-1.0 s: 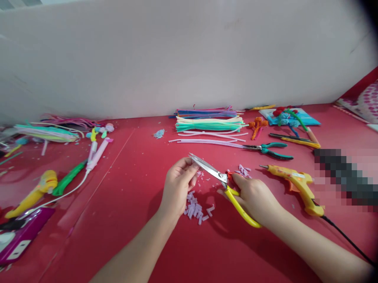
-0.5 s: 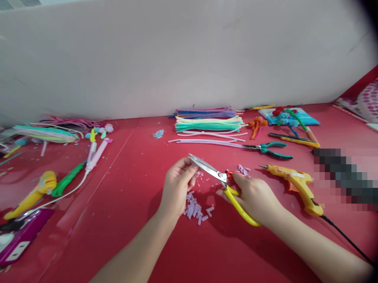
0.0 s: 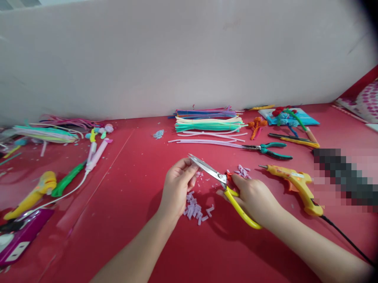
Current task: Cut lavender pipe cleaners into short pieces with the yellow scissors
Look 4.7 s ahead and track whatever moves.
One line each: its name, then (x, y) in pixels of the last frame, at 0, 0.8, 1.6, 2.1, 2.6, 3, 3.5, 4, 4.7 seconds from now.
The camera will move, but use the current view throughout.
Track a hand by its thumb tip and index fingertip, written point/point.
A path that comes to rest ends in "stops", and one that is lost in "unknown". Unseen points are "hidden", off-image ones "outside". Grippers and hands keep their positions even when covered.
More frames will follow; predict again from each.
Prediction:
yellow-handled scissors: (227, 184) (227, 184) (235, 178) (241, 177) (226, 182) (226, 183) (226, 183) (226, 183) (241, 172)
short lavender pipe cleaner piece: (193, 160) (193, 160) (211, 169) (226, 187) (197, 165) (194, 160) (194, 161) (193, 161) (219, 177)
left hand: (197, 166)/(198, 167) (197, 166)/(198, 167) (210, 173)/(213, 176) (226, 190)/(226, 190) (202, 170)/(201, 169) (197, 168)/(197, 168) (197, 168)/(197, 168) (196, 167)/(198, 167) (217, 181)/(220, 183)
right hand: (224, 192)/(238, 193) (223, 193)/(238, 193) (227, 183)/(231, 185) (230, 187)/(232, 191) (226, 191)/(235, 186) (224, 192)/(235, 189) (224, 192)/(237, 191) (225, 192)/(238, 191) (229, 183)/(231, 186)

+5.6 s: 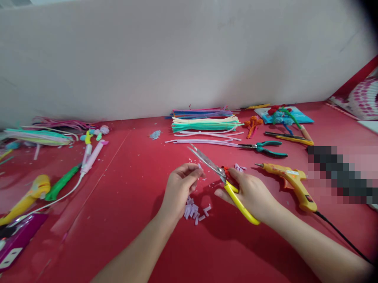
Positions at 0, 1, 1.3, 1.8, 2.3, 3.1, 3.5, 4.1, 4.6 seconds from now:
yellow-handled scissors: (226, 181) (221, 184) (221, 183) (222, 183) (222, 184) (227, 179) (237, 174) (238, 173) (240, 173)
short lavender pipe cleaner piece: (200, 167) (189, 161) (189, 161) (189, 160) (189, 160) (191, 162) (211, 175) (219, 187) (222, 186)
left hand: (201, 171)/(201, 172) (192, 168)/(193, 170) (193, 168)/(192, 169) (193, 168)/(193, 169) (193, 168)/(192, 169) (192, 166)/(194, 168) (209, 176)/(212, 181) (219, 188)/(220, 193) (218, 188)/(221, 193)
right hand: (222, 191)/(232, 187) (221, 192)/(231, 189) (220, 191)/(232, 188) (221, 192)/(232, 188) (221, 192)/(232, 189) (224, 187)/(235, 186) (224, 182)/(225, 183) (226, 184)/(228, 190) (227, 183)/(228, 188)

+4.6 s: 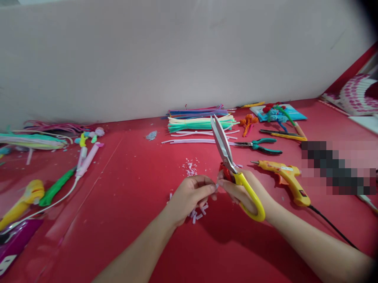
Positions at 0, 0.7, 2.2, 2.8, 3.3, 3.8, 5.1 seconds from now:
yellow-handled scissors: (235, 171) (239, 161) (229, 175) (230, 174) (226, 178) (219, 181) (219, 181)
short lavender pipe cleaner piece: (204, 208) (204, 208) (216, 187) (217, 190) (201, 169) (186, 161) (185, 161)
left hand: (214, 187)/(217, 191) (201, 182)/(198, 186) (217, 191)/(216, 192) (215, 191)/(218, 194) (203, 175)/(201, 174) (189, 167)/(188, 169) (187, 166)/(190, 166)
right hand: (223, 181)/(224, 186) (238, 168)/(241, 171) (221, 188)/(225, 190) (223, 187)/(225, 192) (221, 187)/(229, 184) (217, 190)/(228, 188) (218, 189)/(231, 188)

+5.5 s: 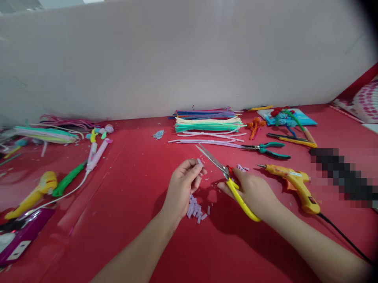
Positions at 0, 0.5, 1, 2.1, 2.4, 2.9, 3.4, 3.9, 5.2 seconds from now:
yellow-handled scissors: (229, 178) (245, 174) (230, 180) (225, 182) (225, 182) (228, 179) (243, 174) (237, 178) (224, 183)
short lavender pipe cleaner piece: (200, 162) (225, 187) (208, 168) (193, 159) (193, 159) (194, 160) (222, 185) (225, 190) (193, 161)
left hand: (200, 167)/(201, 169) (225, 188)/(227, 193) (210, 174)/(210, 174) (197, 165)/(197, 167) (197, 165)/(197, 167) (196, 165)/(197, 167) (221, 185)/(223, 191) (225, 194)/(224, 196) (197, 166)/(197, 167)

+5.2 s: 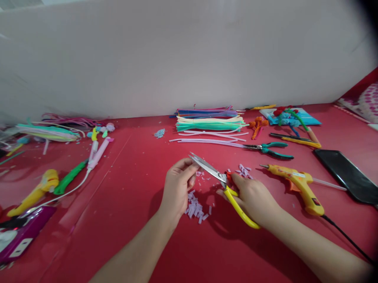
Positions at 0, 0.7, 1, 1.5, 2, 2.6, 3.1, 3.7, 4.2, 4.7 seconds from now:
yellow-handled scissors: (226, 183) (228, 181) (232, 178) (247, 174) (233, 179) (225, 183) (226, 184) (225, 183) (235, 176) (246, 172)
short lavender pipe cleaner piece: (194, 160) (195, 160) (205, 163) (227, 187) (209, 168) (195, 160) (194, 160) (193, 160) (209, 166) (231, 181)
left hand: (198, 166)/(198, 167) (197, 165)/(197, 167) (205, 167)/(207, 170) (226, 187)/(228, 193) (211, 173)/(211, 173) (197, 168)/(199, 169) (196, 168)/(198, 169) (196, 167)/(198, 168) (209, 171)/(210, 171) (219, 184)/(222, 186)
right hand: (225, 192)/(236, 192) (227, 189)/(240, 191) (228, 184)/(236, 187) (231, 182)/(232, 187) (228, 188)/(239, 186) (225, 191)/(236, 190) (225, 191)/(236, 190) (227, 189)/(238, 190) (230, 180)/(236, 184) (237, 177)/(238, 180)

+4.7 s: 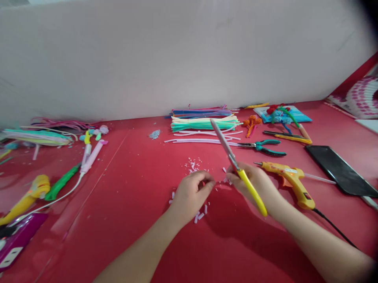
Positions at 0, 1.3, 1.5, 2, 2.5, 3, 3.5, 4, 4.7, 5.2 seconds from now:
yellow-handled scissors: (239, 170) (231, 177) (232, 179) (233, 175) (232, 175) (222, 181) (222, 181) (222, 181) (223, 182) (230, 177)
short lavender pipe cleaner piece: (206, 209) (216, 184) (218, 187) (219, 187) (215, 180) (190, 159) (190, 159) (190, 159) (189, 159) (204, 167)
left hand: (213, 183)/(217, 185) (214, 185)/(214, 186) (218, 189)/(217, 189) (219, 188)/(221, 192) (215, 183)/(215, 184) (192, 166)/(193, 167) (192, 166)/(193, 169) (193, 166)/(193, 168) (192, 165)/(193, 165) (203, 171)/(206, 172)
right hand: (231, 175)/(232, 178) (225, 185)/(228, 187) (223, 188)/(225, 189) (222, 185)/(227, 189) (222, 184)/(229, 186) (220, 191)/(230, 186) (220, 190)/(232, 187) (221, 190)/(232, 187) (220, 189)/(234, 190) (223, 181)/(231, 185)

